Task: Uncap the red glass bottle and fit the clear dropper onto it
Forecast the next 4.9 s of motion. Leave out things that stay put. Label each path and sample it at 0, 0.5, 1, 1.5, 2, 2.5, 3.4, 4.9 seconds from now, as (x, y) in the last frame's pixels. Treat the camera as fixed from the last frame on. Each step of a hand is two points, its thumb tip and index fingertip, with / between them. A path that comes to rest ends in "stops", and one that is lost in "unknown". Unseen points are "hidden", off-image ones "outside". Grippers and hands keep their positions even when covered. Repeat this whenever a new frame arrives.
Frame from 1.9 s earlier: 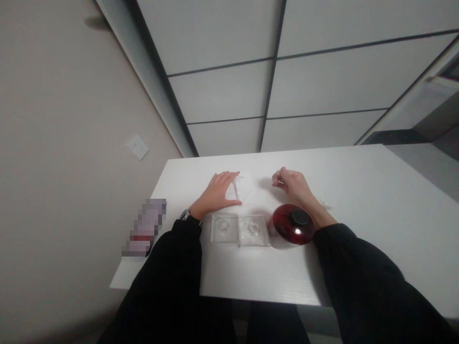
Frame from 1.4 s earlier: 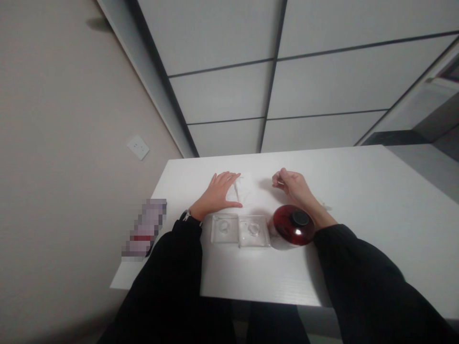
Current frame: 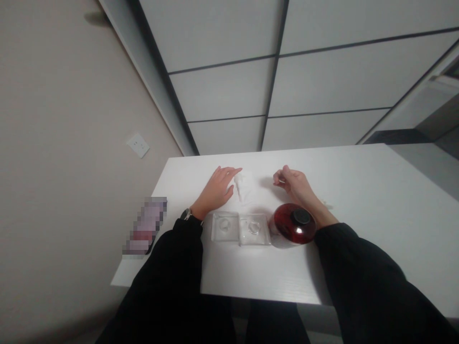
left hand: (231, 187)/(241, 171) (232, 188)/(240, 172) (233, 188)/(242, 173) (233, 197)/(244, 178) (232, 196)/(244, 178) (218, 183)/(224, 191) (212, 184)/(219, 189) (216, 185)/(222, 191)
right hand: (282, 166)/(278, 181) (283, 165)/(278, 181) (283, 166)/(278, 181) (283, 166)/(278, 181) (283, 166)/(279, 181) (297, 160)/(291, 182) (288, 209)/(306, 213) (288, 215)/(299, 213)

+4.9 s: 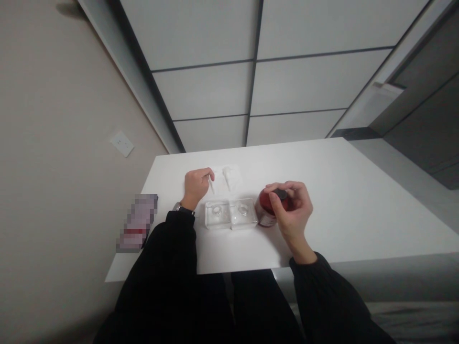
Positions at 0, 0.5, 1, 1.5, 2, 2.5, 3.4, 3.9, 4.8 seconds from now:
right hand: (269, 193)/(278, 190) (278, 193)/(271, 194) (287, 194)/(274, 194) (289, 193)/(281, 193) (280, 202)/(278, 193) (276, 201)/(273, 196) (276, 202)/(279, 197) (280, 200)/(274, 197) (280, 198)/(291, 195)

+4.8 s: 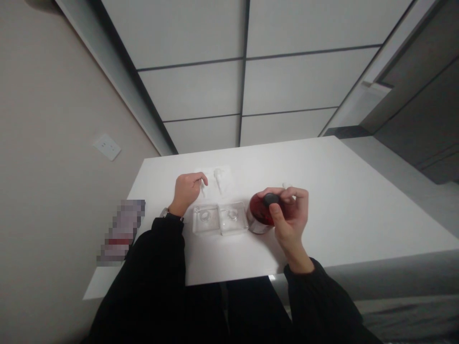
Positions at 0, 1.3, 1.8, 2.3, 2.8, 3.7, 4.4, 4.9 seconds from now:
red glass bottle: (261, 211) (267, 214) (289, 211) (273, 249) (254, 249) stops
black bottle cap: (271, 199) (254, 178) stops
clear square bottle: (206, 219) (206, 220) (206, 228) (203, 236) (201, 249) (210, 249) stops
left hand: (199, 183)/(206, 187) (204, 229)/(198, 199) (204, 244)/(194, 215) (203, 252)/(192, 224) (200, 272)/(186, 234) (210, 283)/(214, 225) (208, 273)/(215, 220) (208, 276)/(214, 222)
right hand: (269, 203)/(281, 200) (259, 231)/(270, 193) (270, 224)/(287, 200) (255, 267)/(269, 229) (238, 273)/(246, 230) (240, 281)/(250, 233) stops

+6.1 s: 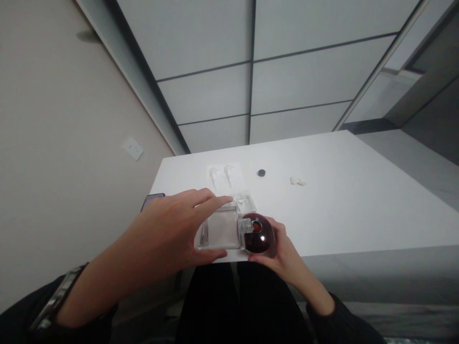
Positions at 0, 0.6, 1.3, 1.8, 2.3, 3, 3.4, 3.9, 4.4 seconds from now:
clear square bottle: (220, 228) (220, 227) (221, 226) (222, 226) (223, 225) (224, 225) (227, 225) (229, 226) (232, 227)
left hand: (222, 244)/(229, 205) (222, 244)/(228, 203) (225, 243)/(231, 205) (227, 245)/(233, 205) (227, 243)/(235, 203) (229, 242)/(236, 211) (230, 242)/(239, 212) (233, 240)/(242, 213) (233, 242)/(246, 212)

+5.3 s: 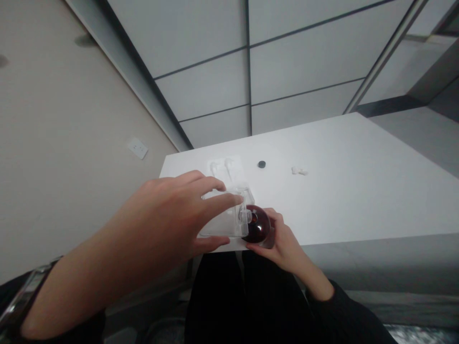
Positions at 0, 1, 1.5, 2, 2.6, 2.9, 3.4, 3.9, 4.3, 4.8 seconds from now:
clear square bottle: (226, 217) (230, 217) (232, 216) (235, 215) (241, 213) (245, 216) (252, 220) (252, 216) (250, 213) (247, 213)
left hand: (225, 232)/(237, 202) (226, 229)/(240, 205) (227, 228)/(243, 206) (229, 224)/(244, 204) (238, 231)/(254, 207) (242, 233)/(257, 208) (254, 236)/(261, 212) (254, 240)/(267, 207) (257, 237)/(266, 203) (256, 236)/(267, 204)

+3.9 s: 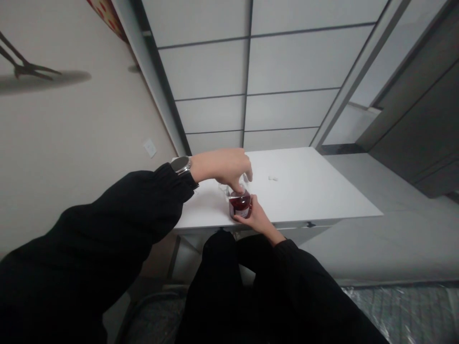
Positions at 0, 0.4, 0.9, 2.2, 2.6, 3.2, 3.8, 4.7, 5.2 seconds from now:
clear square bottle: (242, 183) (241, 183) (239, 183) (196, 189) (202, 196) (199, 198) (212, 181) (223, 175) (226, 174)
left hand: (242, 193)/(249, 181) (244, 192)/(249, 180) (243, 191)/(250, 180) (195, 193)/(192, 177) (200, 205)/(192, 189) (195, 205)/(190, 190) (214, 192)/(204, 170) (223, 188)/(223, 160) (227, 187)/(231, 158)

